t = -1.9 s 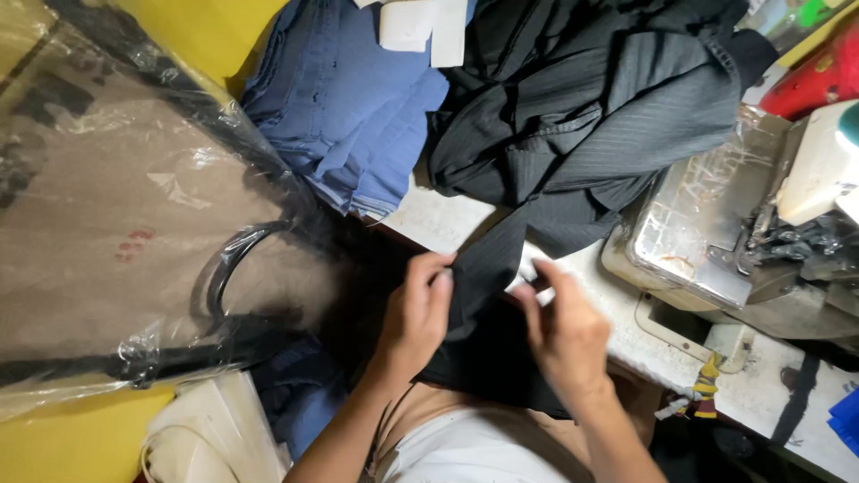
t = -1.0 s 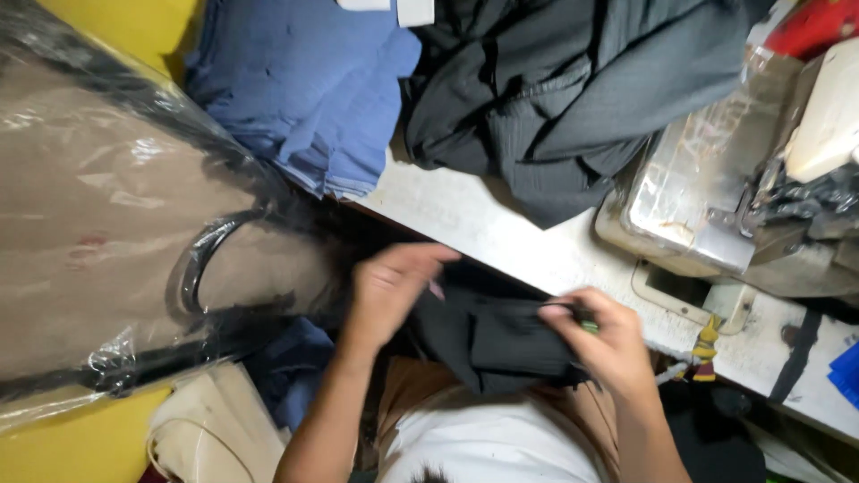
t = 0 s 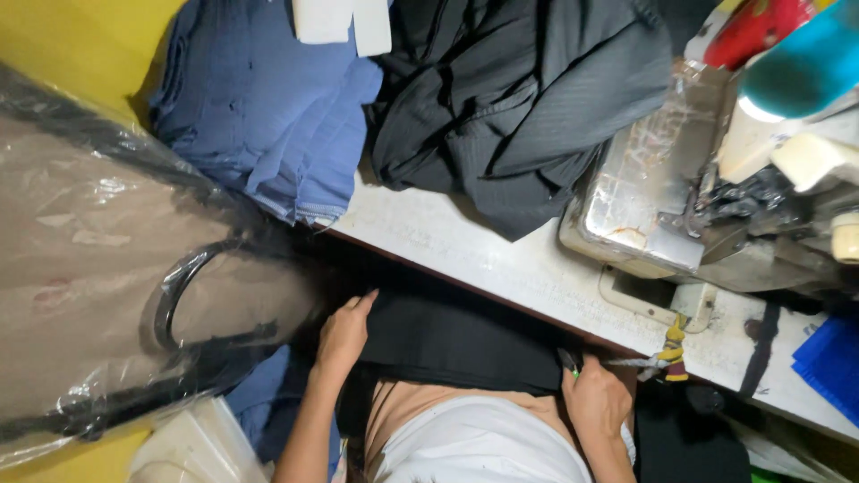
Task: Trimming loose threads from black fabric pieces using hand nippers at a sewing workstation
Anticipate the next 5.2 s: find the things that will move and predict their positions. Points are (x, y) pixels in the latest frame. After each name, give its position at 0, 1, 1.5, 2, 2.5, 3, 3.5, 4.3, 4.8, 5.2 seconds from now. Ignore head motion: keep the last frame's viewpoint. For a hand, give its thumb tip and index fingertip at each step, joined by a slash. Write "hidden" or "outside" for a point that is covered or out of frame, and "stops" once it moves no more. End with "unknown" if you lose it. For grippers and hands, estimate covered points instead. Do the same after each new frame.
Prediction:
green-handled thread nippers: (570, 366) (539, 307) (509, 307) (561, 310) (541, 304) (532, 349) (559, 373) (565, 375) (579, 385) (528, 322)
black fabric piece: (463, 342) (473, 365) (473, 365) (473, 365) hidden hidden hidden hidden hidden hidden
black fabric piece: (517, 199) (479, 234) (470, 245) (492, 258) (465, 333) (471, 353) (447, 342) (457, 341) (491, 372) (491, 372)
black fabric piece: hidden hidden (500, 209) (500, 209) (500, 209) (500, 209) (500, 209) (500, 209) (496, 175) (490, 276)
left hand: (356, 314)/(375, 291) (440, 282)/(440, 277) (420, 315)/(425, 313) (515, 289)/(502, 243) (449, 330)/(472, 323) (452, 342)/(475, 330) (359, 323)/(365, 310) (370, 317)/(376, 309) (533, 225)/(515, 212) (452, 322)/(456, 320)
right hand: (567, 367)/(587, 367) (525, 314)/(542, 283) (509, 319)/(511, 288) (549, 310)/(570, 282) (554, 315)/(548, 290) (518, 354)/(512, 301) (544, 364)/(551, 384) (555, 377)/(577, 382) (566, 396)/(565, 357) (531, 334)/(538, 305)

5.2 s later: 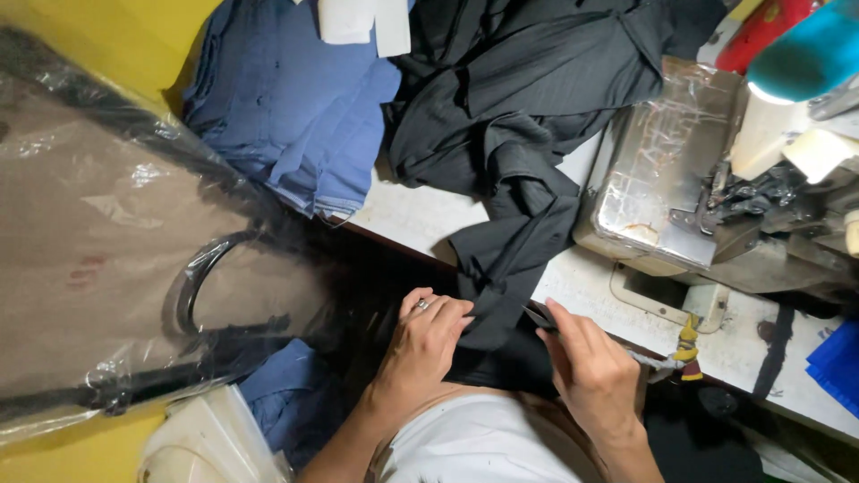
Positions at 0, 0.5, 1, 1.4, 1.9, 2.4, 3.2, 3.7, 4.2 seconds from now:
green-handled thread nippers: (541, 318) (542, 311) (576, 298) (526, 279) (520, 281) (565, 343) (572, 366) (575, 366) (541, 313)
black fabric piece: (503, 275) (508, 296) (503, 324) (500, 331) (497, 334) (471, 329) (470, 336) (495, 346) hidden
black fabric piece: hidden hidden (524, 201) (524, 201) (524, 201) (524, 201) (524, 201) (527, 190) (478, 286)
left hand: (465, 317)/(470, 315) (485, 317)/(480, 300) (505, 325)/(478, 326) (497, 333)/(472, 332) (498, 344)/(475, 339) (400, 274)/(400, 271) (382, 316)/(384, 294) (514, 189)/(497, 204) (440, 307)/(446, 289)
right hand: (544, 331)/(551, 301) (542, 315)/(541, 292) (576, 305)/(585, 280) (539, 283)/(534, 266) (532, 290)/(525, 270) (547, 334)/(554, 332) (570, 371)/(579, 358) (563, 368)/(571, 344) (512, 338)/(547, 278)

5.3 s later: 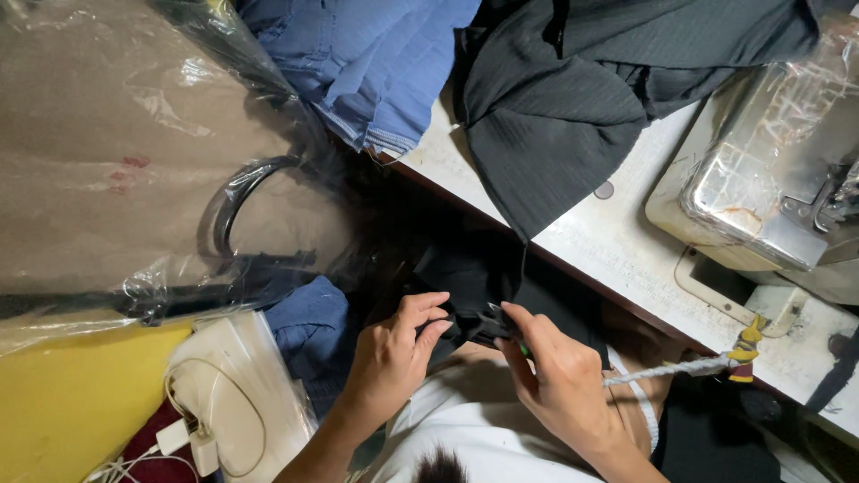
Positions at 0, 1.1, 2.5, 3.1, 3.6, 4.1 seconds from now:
green-handled thread nippers: (506, 326) (562, 269) (555, 320) (611, 344) (599, 348) (633, 330)
black fabric piece: (476, 319) (472, 325) (474, 306) (503, 304) (512, 310) (512, 310)
black fabric piece: (544, 154) (544, 154) (544, 154) (544, 154) (544, 154) (555, 193)
left hand: (446, 325)/(443, 296) (482, 343)/(478, 335) (408, 265)/(412, 266) (416, 250)/(410, 247) (508, 132)/(460, 139) (545, 237)/(577, 146)
right hand: (505, 339)/(507, 307) (564, 280)/(568, 257) (529, 316)/(539, 309) (611, 349)/(622, 361) (580, 352)/(595, 322) (590, 360)/(636, 284)

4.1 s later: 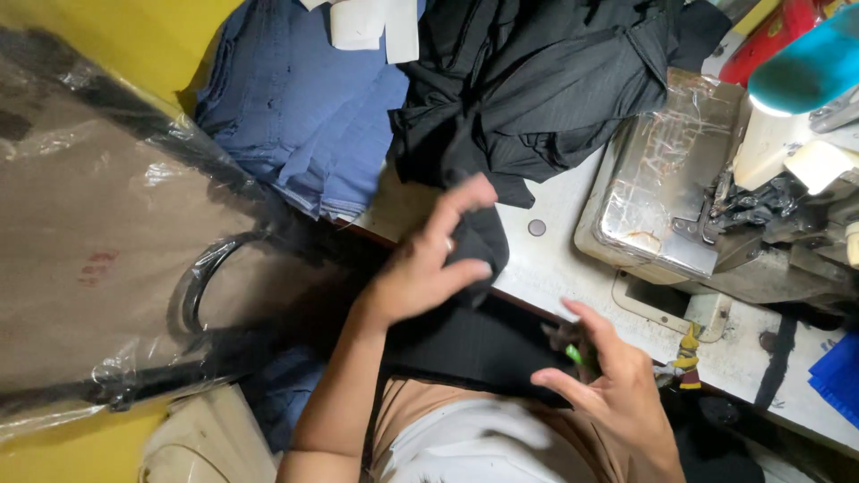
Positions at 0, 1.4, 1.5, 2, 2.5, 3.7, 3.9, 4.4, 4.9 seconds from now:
green-handled thread nippers: (570, 347) (495, 249) (490, 244) (529, 344) (597, 367) (591, 378) (562, 323) (517, 312) (631, 352)
black fabric piece: (472, 235) (454, 329) (455, 329) (461, 355) (477, 338) (504, 354) (504, 354) hidden hidden
black fabric piece: hidden (517, 156) (517, 156) (517, 156) (517, 156) (535, 189) (510, 266) (497, 273) (528, 293)
left hand: (478, 272)/(487, 194) (451, 400)/(463, 335) (450, 402)/(462, 336) (432, 382)/(451, 346) (387, 305)/(374, 288) (508, 251)/(505, 242) (475, 296)/(477, 292) (483, 326)/(481, 328) (557, 259)/(547, 256)
right hand: (538, 381)/(567, 304) (502, 261)/(508, 239) (515, 260)/(500, 240) (502, 348)/(503, 342) (589, 358)/(598, 371) (565, 396)/(586, 339) (556, 327)/(563, 301) (528, 321)/(522, 302) (614, 350)/(641, 326)

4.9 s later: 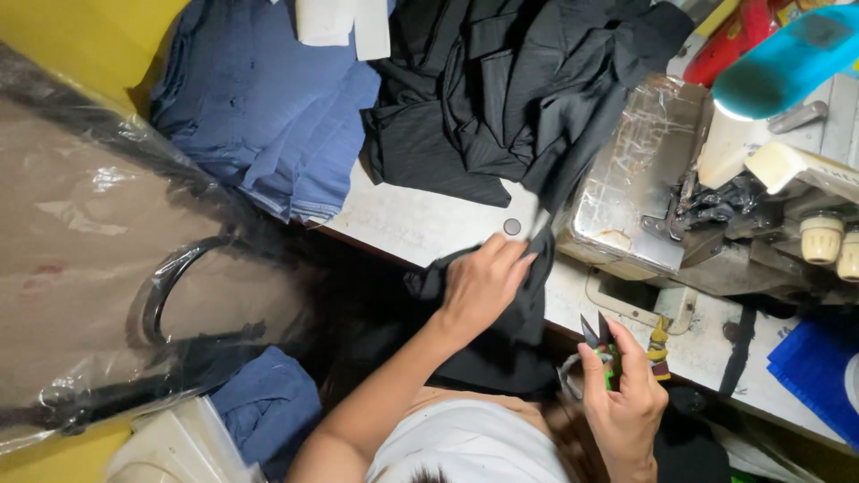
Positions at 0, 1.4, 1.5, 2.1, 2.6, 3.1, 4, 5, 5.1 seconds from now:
green-handled thread nippers: (604, 349) (579, 377) (581, 373) (554, 366) (539, 332) (532, 320) (527, 313) (558, 377) (557, 384)
black fabric piece: (503, 295) (459, 341) (457, 340) (485, 362) (485, 362) hidden hidden hidden hidden
black fabric piece: hidden (524, 209) (524, 209) (524, 209) (504, 269) (494, 287) (481, 355) (433, 328) (478, 361)
left hand: (531, 259)/(521, 256) (354, 307)/(365, 322) (339, 313)/(347, 328) (551, 188)/(563, 152) (487, 328)/(473, 307) (496, 306)/(480, 283) (485, 345)/(484, 333) (341, 294)/(350, 283) (340, 291)/(355, 283)
right hand: (588, 347)/(613, 323) (582, 379)/(578, 353) (585, 373)/(581, 360) (540, 369)/(552, 344) (541, 344)/(546, 315) (535, 328)/(534, 304) (527, 323)/(525, 299) (563, 365)/(555, 346) (564, 378)/(558, 348)

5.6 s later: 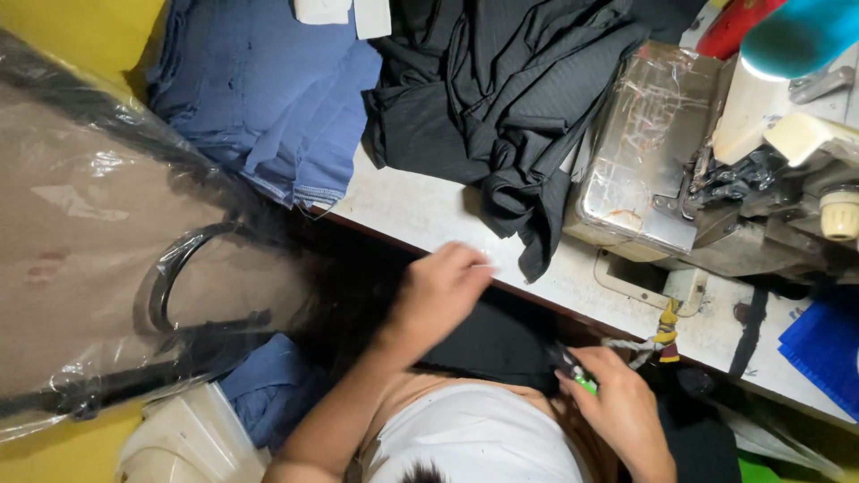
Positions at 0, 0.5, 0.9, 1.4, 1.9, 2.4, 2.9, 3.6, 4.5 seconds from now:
green-handled thread nippers: (574, 372) (589, 365) (543, 317) (469, 300) (551, 238) (519, 269) (568, 358) (586, 363) (544, 312)
black fabric piece: (528, 217) (501, 200) (487, 275) (477, 272) (495, 269) (487, 284) (451, 318) (489, 337) hidden
black fabric piece: hidden hidden hidden hidden hidden hidden (537, 166) (537, 166) (489, 271)
left hand: (488, 268)/(483, 269) (495, 218)/(483, 221) (457, 303)/(456, 284) (443, 310)/(443, 288) (502, 269)/(486, 242) (501, 269)/(491, 260) (357, 296)/(367, 282) (513, 237)/(521, 209) (456, 325)/(484, 315)
right hand: (564, 376)/(565, 354) (560, 368)/(572, 328) (533, 330)/(547, 291) (484, 313)/(469, 285) (555, 250)/(568, 242) (498, 280)/(511, 240) (560, 356)/(567, 363) (569, 366)/(589, 355) (546, 328)/(554, 302)

